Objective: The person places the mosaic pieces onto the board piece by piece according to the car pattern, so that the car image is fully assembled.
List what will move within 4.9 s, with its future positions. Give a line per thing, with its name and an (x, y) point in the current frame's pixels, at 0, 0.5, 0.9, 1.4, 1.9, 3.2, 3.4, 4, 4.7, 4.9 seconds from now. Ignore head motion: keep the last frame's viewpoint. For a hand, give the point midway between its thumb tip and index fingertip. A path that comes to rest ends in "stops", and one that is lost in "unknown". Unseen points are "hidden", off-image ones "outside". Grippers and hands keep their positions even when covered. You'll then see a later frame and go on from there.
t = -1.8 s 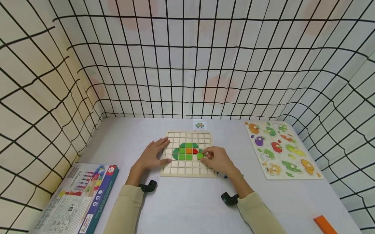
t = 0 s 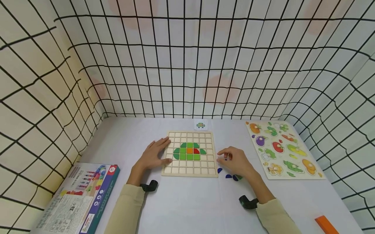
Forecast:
dark green quarter-circle tile: (240, 177) (240, 177) (240, 177) (237, 174) (235, 166) (231, 160) (228, 158) (212, 157) (202, 156) (203, 157)
right hand: (220, 158) (237, 164) (244, 171) (243, 174) (237, 166) (233, 160) (230, 158) (214, 157) (204, 157) (204, 157)

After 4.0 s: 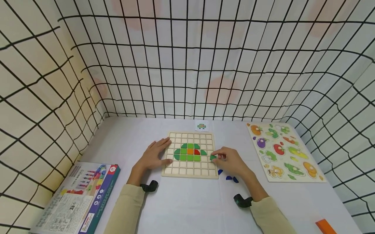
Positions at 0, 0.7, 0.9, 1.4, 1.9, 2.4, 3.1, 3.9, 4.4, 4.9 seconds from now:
dark green quarter-circle tile: (213, 158) (203, 157) stops
blue semicircle tile: (220, 172) (220, 172) (220, 172) (220, 172) (220, 172) (220, 172) (220, 171) (218, 163) (201, 158) (188, 161)
right hand: (214, 158) (204, 158) (205, 158) (206, 158) (209, 157) (223, 163) (223, 171) (221, 164) (205, 160) (191, 162)

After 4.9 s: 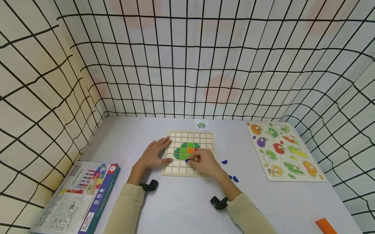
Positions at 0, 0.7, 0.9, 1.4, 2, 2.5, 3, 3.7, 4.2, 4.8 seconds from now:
blue semicircle tile: (224, 162) (224, 162) (224, 162) (224, 162) hidden hidden (225, 162) (216, 158) (201, 159) (187, 162)
right hand: (191, 161) (186, 162) (186, 162) (191, 161) (211, 158) (224, 159) (228, 162) (219, 159) (203, 161) (189, 164)

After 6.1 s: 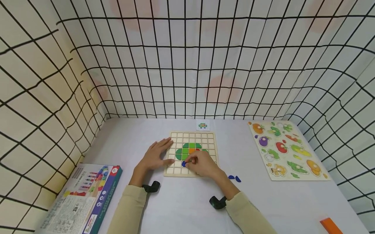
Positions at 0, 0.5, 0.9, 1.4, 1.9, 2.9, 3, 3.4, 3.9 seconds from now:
blue semicircle tile: (231, 177) (231, 177) (231, 177) (231, 177) (231, 177) (221, 165) (218, 163) (207, 159) (200, 160)
right hand: (188, 164) (205, 159) (222, 161) (230, 171) (230, 177) (222, 166) (219, 163) (208, 160) (201, 162)

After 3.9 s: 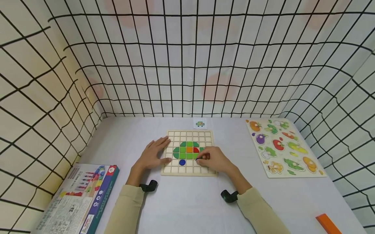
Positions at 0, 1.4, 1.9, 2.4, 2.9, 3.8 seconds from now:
blue semicircle tile: (235, 177) (235, 177) (235, 177) (235, 177) (234, 177) (229, 168)
right hand: (199, 161) (199, 161) (217, 159) (231, 166) (236, 178) (231, 170)

